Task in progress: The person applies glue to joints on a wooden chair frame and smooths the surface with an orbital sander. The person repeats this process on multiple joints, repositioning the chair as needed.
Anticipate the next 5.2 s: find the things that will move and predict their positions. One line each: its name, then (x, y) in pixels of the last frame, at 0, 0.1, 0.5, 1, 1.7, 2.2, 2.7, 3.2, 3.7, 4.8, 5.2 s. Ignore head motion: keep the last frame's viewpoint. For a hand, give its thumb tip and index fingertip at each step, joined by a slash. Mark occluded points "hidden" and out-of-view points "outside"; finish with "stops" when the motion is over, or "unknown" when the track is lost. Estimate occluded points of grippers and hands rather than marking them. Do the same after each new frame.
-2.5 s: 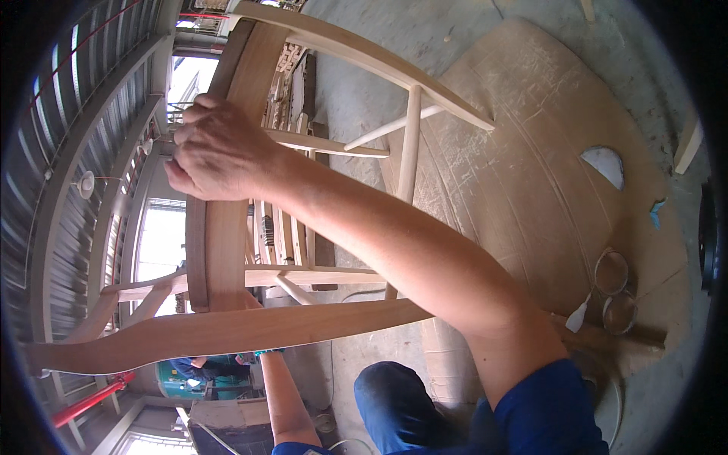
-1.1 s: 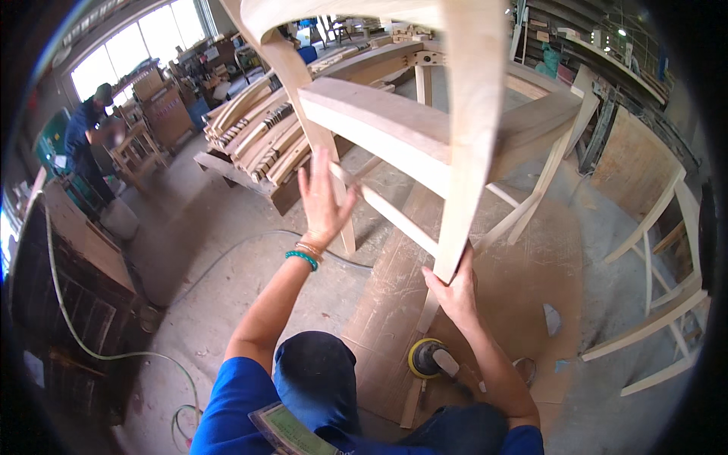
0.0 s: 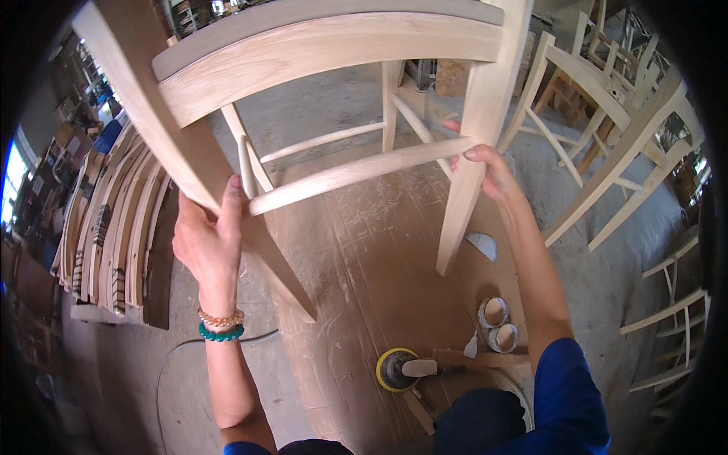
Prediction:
pale wooden chair frame: (336, 57) (337, 59) (348, 98) (393, 152) (372, 175) (374, 169) (365, 211) stops
square wooden seat frame: (330, 16) (335, 21) (339, 29) (346, 35) (174, 16) outside outside hidden hidden (177, 410) (218, 415)
left hand: (237, 182)/(207, 183) (237, 177)/(210, 180) (261, 200)/(248, 193) (284, 271)/(271, 252) (283, 296)/(267, 284) (288, 313)/(272, 281) (63, 88)/(114, 70) unknown
right hand: (469, 154)/(442, 125) (464, 153)/(438, 127) (457, 173)/(443, 157) (498, 233)/(493, 222) (346, 177)/(362, 74) (400, 73)/outside (326, 45)/outside (325, 47)/outside (316, 34)/outside (512, 246)/(494, 228) (424, 392)/(404, 372)

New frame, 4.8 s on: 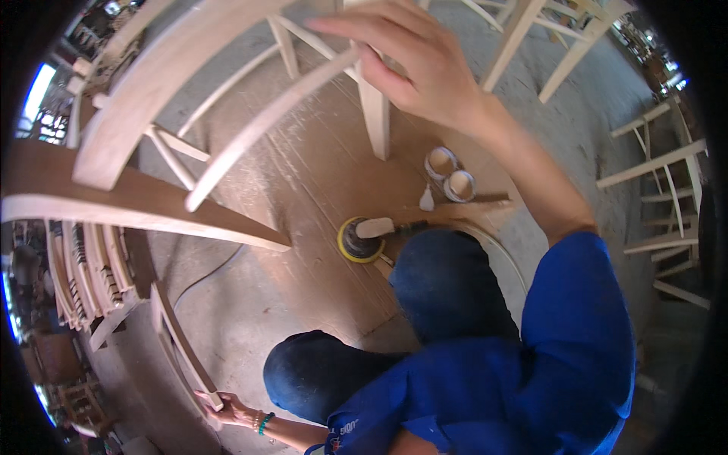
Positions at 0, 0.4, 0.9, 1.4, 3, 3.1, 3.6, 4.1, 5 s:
pale wooden chair frame: (182, 63) (182, 63) (189, 46) (163, 72) (166, 81) (167, 73) (165, 69) (169, 65) (178, 59)
square wooden seat frame: (184, 355) (222, 348) stops
orbital sander with yellow pad: (363, 238) (360, 238) (357, 203) outside outside outside outside outside outside
left hand: (204, 398)/(195, 387) (255, 369)/(254, 366) (173, 185)/(123, 178) (153, 166)/(119, 161) (161, 171)/(125, 164) (154, 173)/(127, 163) (155, 173)/(130, 158) (155, 174)/(131, 160) (156, 166)/(137, 157)
right hand: (370, 53)/(324, 35) (393, 258)/(363, 237) (369, 212)/(338, 177) unknown

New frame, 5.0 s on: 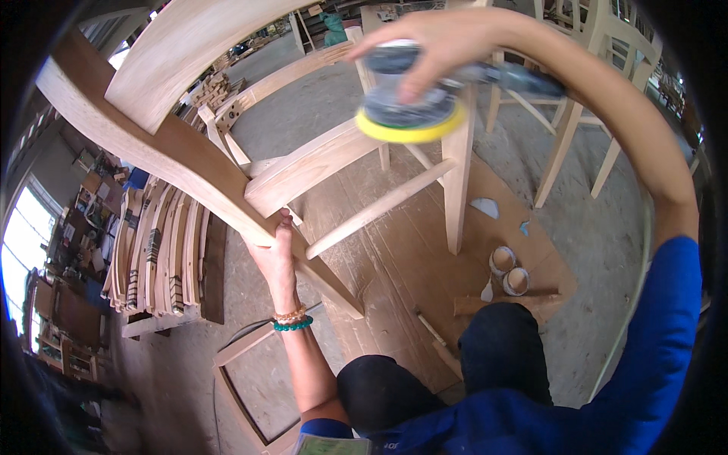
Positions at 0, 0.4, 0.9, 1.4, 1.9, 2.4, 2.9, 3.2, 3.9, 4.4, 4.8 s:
pale wooden chair frame: (336, 150) (339, 138) (334, 128) (351, 142) stops
orbital sander with yellow pad: (407, 99) (447, 297) (437, 325) stops
small white glue bottle: (487, 292) (487, 292) (487, 292) (496, 286) (494, 161) (403, 129) (399, 130) (400, 133) (402, 130) (425, 197) (390, 259)
left hand: (285, 216)/(268, 203) (275, 218)/(262, 206) (261, 230)/(254, 220) (280, 221)/(266, 209) (283, 222)/(261, 210) (284, 221)/(260, 206) (284, 221)/(262, 208) (283, 221)/(260, 208) (283, 221)/(266, 207) (315, 236)/(275, 221) (382, 223)/(393, 211)
right hand: (411, 117)/(354, 60) (459, 310)/(436, 276) (468, 291)/(478, 284) (496, 294)/(504, 287) (492, 177)/(503, 165) (420, 134)/(436, 125) (413, 135)/(426, 126) (415, 140)/(424, 129) (415, 133)/(425, 125) (438, 205)/(423, 195) (409, 251)/(398, 242)

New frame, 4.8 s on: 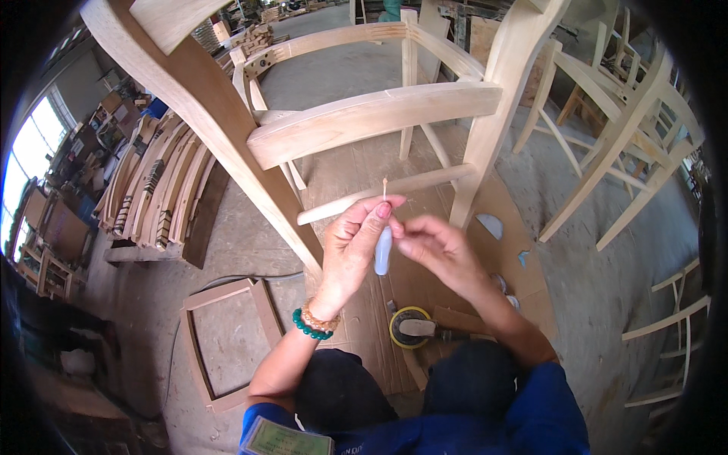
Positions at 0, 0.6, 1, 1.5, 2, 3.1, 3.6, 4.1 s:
small white glue bottle: (383, 247) (390, 235) (395, 230) (392, 237) (445, 210) (447, 115) stops
left hand: (386, 208)/(401, 200) (398, 229)/(407, 231) (404, 227)/(408, 235) (409, 235)/(411, 242) (375, 218)/(379, 196) (296, 195)/(272, 191) stops
right hand: (405, 245)/(397, 233) (429, 221)/(420, 207) (421, 215)/(428, 212) (447, 228)/(452, 233) (443, 229)/(430, 214) (441, 124)/(463, 123) (434, 125)/(458, 125) (435, 124)/(453, 122)

